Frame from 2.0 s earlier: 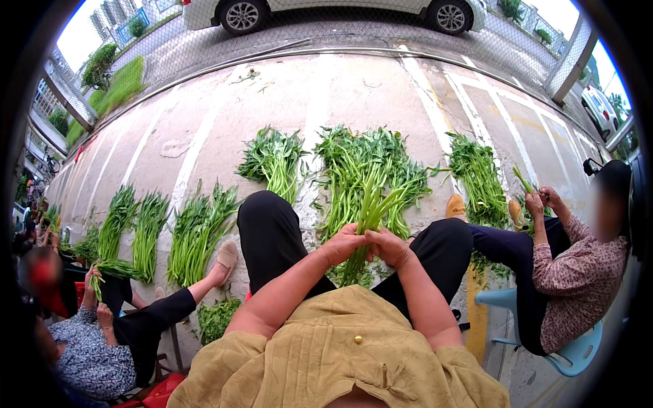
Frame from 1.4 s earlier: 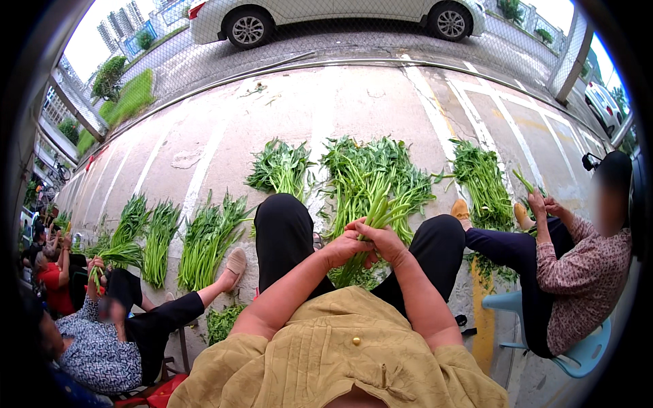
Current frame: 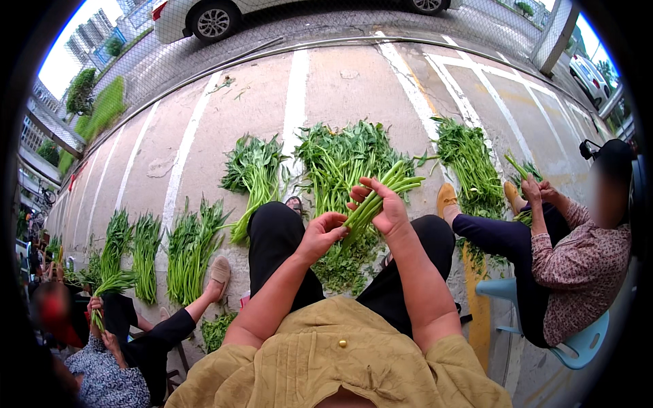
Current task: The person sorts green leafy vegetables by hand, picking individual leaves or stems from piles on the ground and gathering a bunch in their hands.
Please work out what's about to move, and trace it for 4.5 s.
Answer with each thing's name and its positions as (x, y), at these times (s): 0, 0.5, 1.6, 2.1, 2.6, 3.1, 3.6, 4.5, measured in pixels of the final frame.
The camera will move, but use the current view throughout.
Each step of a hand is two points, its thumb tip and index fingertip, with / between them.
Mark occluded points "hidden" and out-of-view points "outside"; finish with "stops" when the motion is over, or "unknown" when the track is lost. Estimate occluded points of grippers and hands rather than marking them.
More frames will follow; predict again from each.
bunch of green water spinach stems: (370, 206) (371, 209) (355, 198) (348, 205) (348, 211) (340, 211) (312, 208) (319, 208)
left hand: (344, 227)/(347, 220) (346, 227)/(346, 219) (358, 212)/(360, 201) (349, 220)/(355, 216) (356, 215)/(363, 214) (349, 198)/(357, 201) (297, 178)/(306, 186) (306, 179)/(313, 188)
right hand: (375, 180)/(363, 180) (380, 182)/(367, 182) (349, 179)/(344, 179) (351, 185)/(345, 184) (345, 193)/(345, 197) (337, 195)/(340, 186) (356, 201)/(348, 199) (355, 205)/(352, 218)

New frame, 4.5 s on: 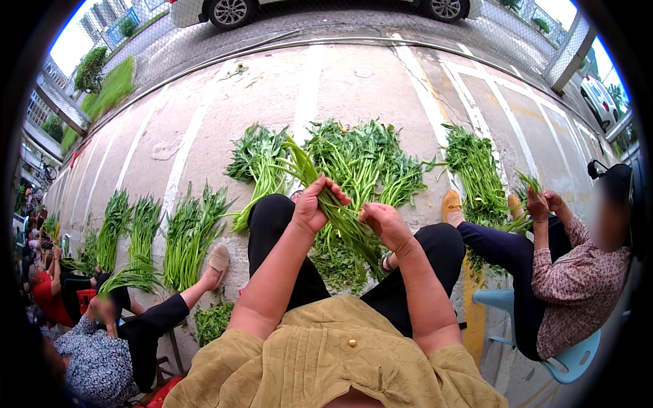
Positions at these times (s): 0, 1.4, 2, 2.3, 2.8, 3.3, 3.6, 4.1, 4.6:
bunch of green water spinach stems: (331, 204) (317, 203) (298, 200) (300, 205) (297, 205) (297, 201) (293, 198) (286, 201) (284, 201)
left hand: (320, 174)/(327, 183) (291, 167)/(299, 176) (277, 167)/(286, 179) (283, 172)/(292, 186) (278, 170)/(287, 185) (278, 167)/(287, 179) (275, 165)/(284, 176) (259, 166)/(269, 176) (257, 168)/(269, 182)
right hand: (368, 204)/(363, 216) (405, 189)/(401, 204) (385, 207)/(388, 207) (352, 232)/(345, 214) (353, 224)/(348, 224) (366, 222)/(364, 218) (374, 221)/(368, 213) (380, 215)/(375, 214) (370, 228)/(361, 226)

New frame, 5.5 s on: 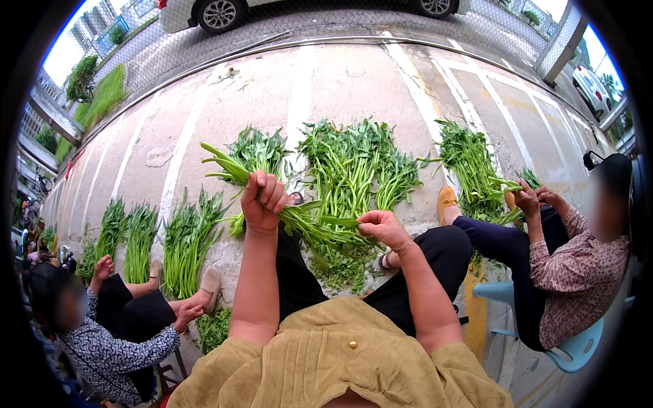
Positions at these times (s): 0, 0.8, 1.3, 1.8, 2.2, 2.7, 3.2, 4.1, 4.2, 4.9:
right hand: (361, 226)/(357, 222) (363, 216)/(358, 215) (358, 225)/(357, 223) (359, 224)/(359, 223) (370, 210)/(369, 210) (373, 215)/(371, 216) (370, 212)/(368, 215) (355, 229)/(351, 228) (360, 225)/(353, 224) (361, 233)/(349, 217)

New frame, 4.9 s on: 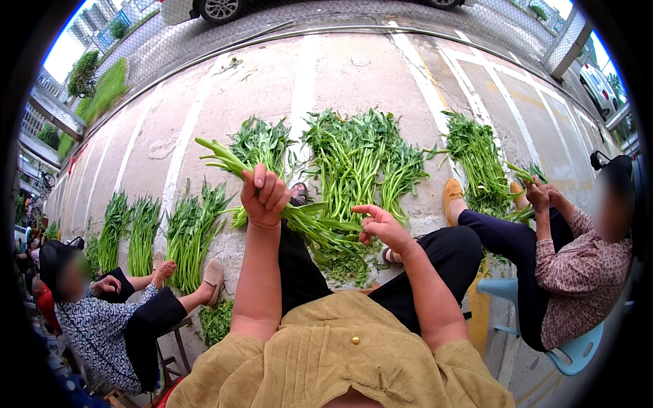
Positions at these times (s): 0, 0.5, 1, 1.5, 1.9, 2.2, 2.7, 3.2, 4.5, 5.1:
bunch of green water spinach stems: (281, 206) (280, 211) (293, 214) (294, 211) (294, 210) (296, 210) (298, 209) (287, 210) (293, 211) (279, 209)
left hand: (244, 169)/(257, 186) (244, 173)/(256, 189) (257, 172)/(269, 190) unknown
right hand: (367, 227)/(355, 210) (374, 239)/(367, 231) (352, 223)/(345, 217) (354, 226)/(346, 222) (346, 237)/(342, 232) (348, 232)/(346, 231) (352, 226)/(350, 227) (352, 233)/(347, 224) (360, 232)/(357, 230) (366, 241)/(361, 229)

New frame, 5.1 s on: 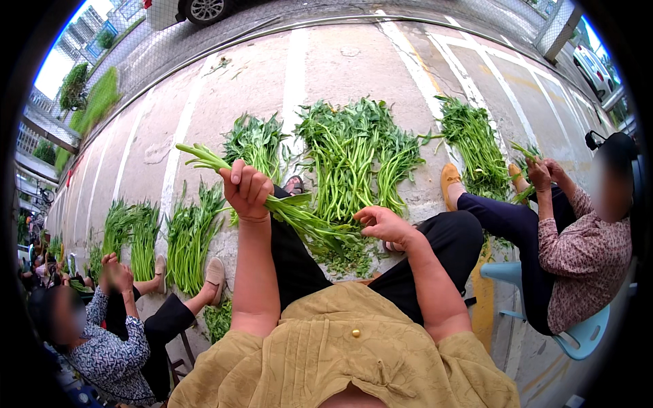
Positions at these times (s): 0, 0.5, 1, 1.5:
right hand: (363, 230)/(357, 218) (362, 223)/(361, 224) (374, 215)/(368, 211) (354, 234)/(349, 223)

